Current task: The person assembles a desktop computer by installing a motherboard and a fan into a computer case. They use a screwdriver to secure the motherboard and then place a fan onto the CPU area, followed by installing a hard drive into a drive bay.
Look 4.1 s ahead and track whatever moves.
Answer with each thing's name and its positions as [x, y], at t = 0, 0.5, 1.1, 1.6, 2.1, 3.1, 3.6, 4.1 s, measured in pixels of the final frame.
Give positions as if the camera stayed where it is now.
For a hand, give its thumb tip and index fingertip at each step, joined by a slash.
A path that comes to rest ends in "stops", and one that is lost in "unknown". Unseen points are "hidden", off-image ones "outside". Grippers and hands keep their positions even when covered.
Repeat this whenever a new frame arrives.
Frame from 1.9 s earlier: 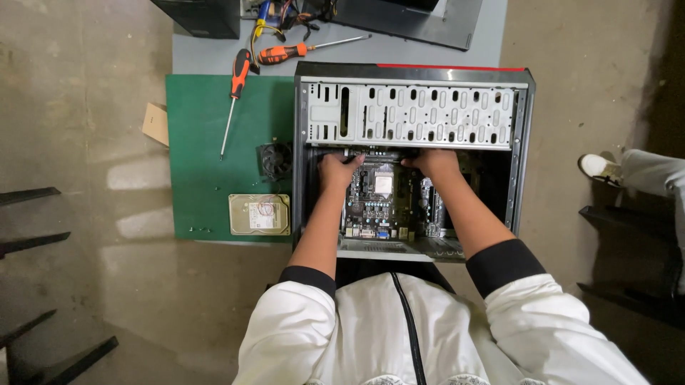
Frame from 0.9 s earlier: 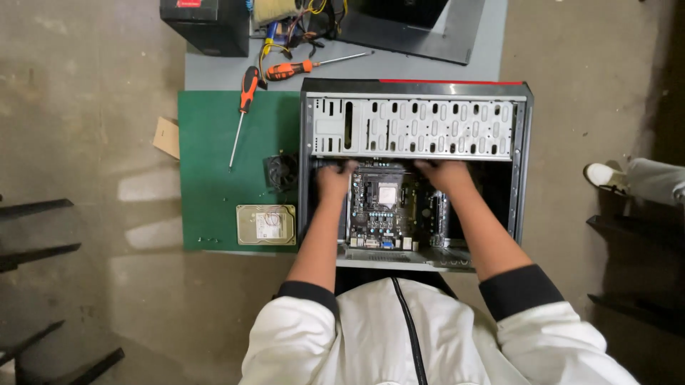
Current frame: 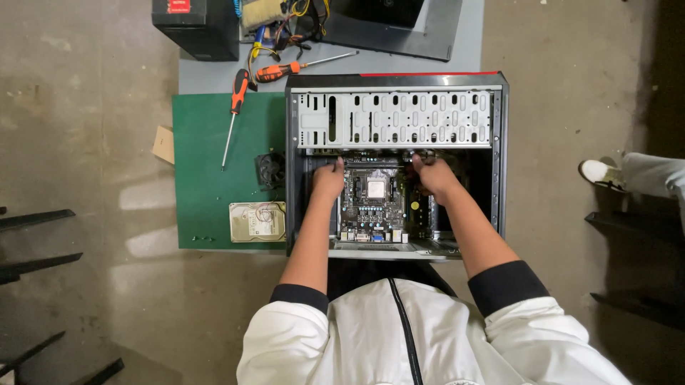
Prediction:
black CPU cooling fan: [271, 170] [271, 170] [271, 170] [271, 170] [268, 164] [351, 194] [369, 191] [373, 192]
left hand: [342, 160]/[343, 172] [324, 212]/[323, 196] [222, 264]/[195, 234] unknown
right hand: [415, 155]/[418, 166] [480, 210]/[470, 193] [249, 213]/[239, 204] outside/[41, 361] [216, 262]/[221, 241] [449, 193]/[447, 176] [435, 225]/[430, 214] [422, 229]/[417, 213]

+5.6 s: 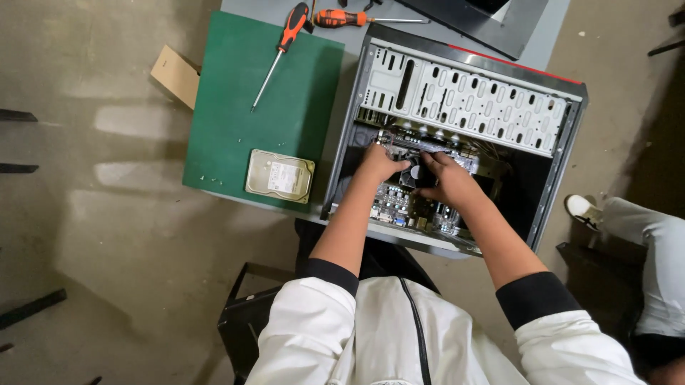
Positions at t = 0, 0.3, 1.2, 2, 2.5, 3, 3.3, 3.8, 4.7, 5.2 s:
right hand: [420, 197]/[423, 153] [415, 195]/[420, 153] [455, 172]/[456, 173] [430, 171]/[437, 183] [434, 167]/[436, 182] [432, 169]/[435, 182] [435, 168]/[437, 182] [438, 170]/[440, 183] [436, 167]/[444, 179] [417, 192]/[420, 154]

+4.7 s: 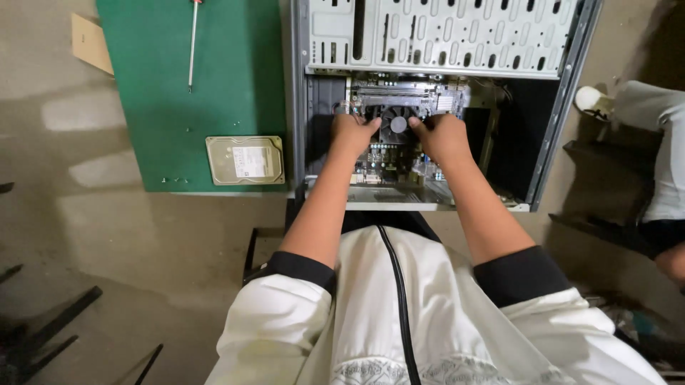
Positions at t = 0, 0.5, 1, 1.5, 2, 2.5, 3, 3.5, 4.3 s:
black CPU cooling fan: [397, 124] [390, 122] [392, 122] [391, 119] [397, 119] [382, 129] [380, 126] [385, 129] [389, 120]
left hand: [379, 120]/[365, 127] [371, 118]/[362, 126] [347, 117]/[338, 124] [356, 125]/[356, 120] [402, 147]/[420, 112] [391, 128]/[387, 122] [387, 112]/[382, 109] [390, 106]/[389, 111] [395, 119]/[390, 108]
right hand: [411, 120]/[424, 129] [397, 149]/[392, 105] [401, 153]/[396, 101] [405, 144]/[405, 95] [523, 143]/[545, 127] [541, 145]/[567, 132] [552, 143]/[574, 131] [551, 141]/[577, 130] [560, 140]/[582, 129]

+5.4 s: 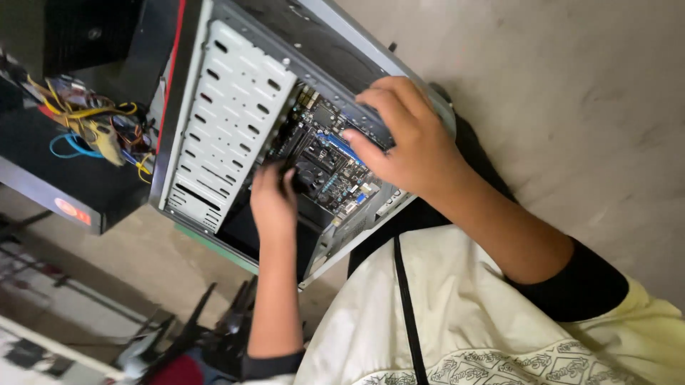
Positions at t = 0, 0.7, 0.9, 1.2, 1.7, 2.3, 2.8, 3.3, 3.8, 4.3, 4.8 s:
black CPU cooling fan: [311, 174] [309, 182] [310, 176] [318, 172] [315, 179] [329, 163] [321, 168] [319, 168] [316, 171] [320, 175] [320, 164]
left hand: [294, 171]/[286, 162] [309, 187]/[294, 173] [315, 182]/[300, 171] [315, 189]/[306, 183] [306, 189]/[305, 188] [344, 158]/[329, 142] [332, 165]/[321, 155] [314, 193]/[294, 175] [348, 185]/[309, 147] [337, 185]/[319, 156] [329, 156]/[316, 153]
right hand: [348, 128]/[361, 103] [334, 194]/[300, 165] [335, 188]/[303, 162] [341, 185]/[311, 159] [327, 187]/[301, 162] [362, 147]/[353, 112] [360, 140]/[354, 104] [364, 137]/[353, 105] [359, 139]/[352, 103] [365, 138]/[353, 105] [364, 133]/[355, 102]

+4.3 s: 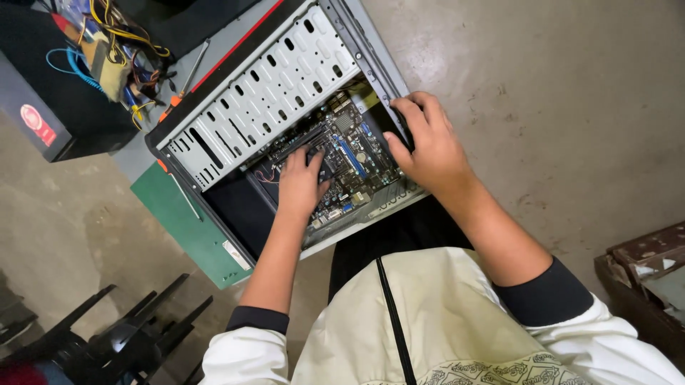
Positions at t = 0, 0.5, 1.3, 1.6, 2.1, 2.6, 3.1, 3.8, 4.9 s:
left hand: [328, 186]/[322, 154] [328, 159]/[317, 152] [326, 157]/[316, 146] [329, 160]/[325, 150] [322, 158]/[323, 159] [324, 156]/[323, 158] [323, 162]/[315, 152] [322, 163]/[320, 155] [340, 184]/[338, 151]
right hand: [388, 135]/[392, 102] [388, 130]/[394, 100] [392, 128]/[398, 98] [396, 127]/[400, 100] [395, 127]/[398, 98] [394, 128]/[404, 95] [382, 125]/[399, 97] [379, 129]/[397, 98] [389, 122]/[409, 91]

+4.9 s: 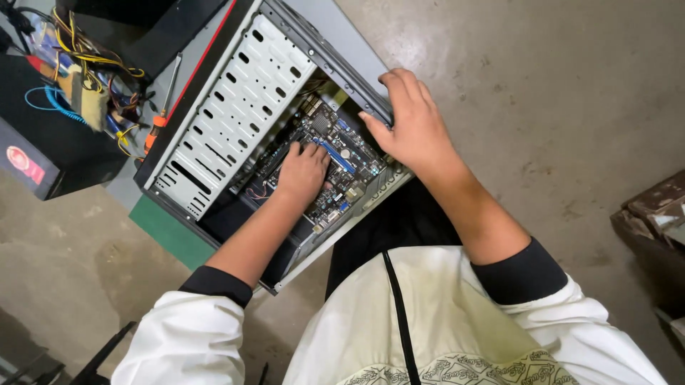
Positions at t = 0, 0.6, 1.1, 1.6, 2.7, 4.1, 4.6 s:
left hand: [332, 187]/[324, 154] [297, 190]/[285, 178] [302, 197]/[287, 190] [303, 197]/[294, 196] [299, 191]/[303, 198] [276, 183]/[254, 174] [285, 180]/[266, 171]
right hand: [365, 115]/[380, 79] [378, 119]/[389, 95] [378, 121]/[390, 98] [379, 121]/[389, 99] [377, 121]/[389, 97] [384, 108]/[402, 87] [388, 106]/[405, 85]

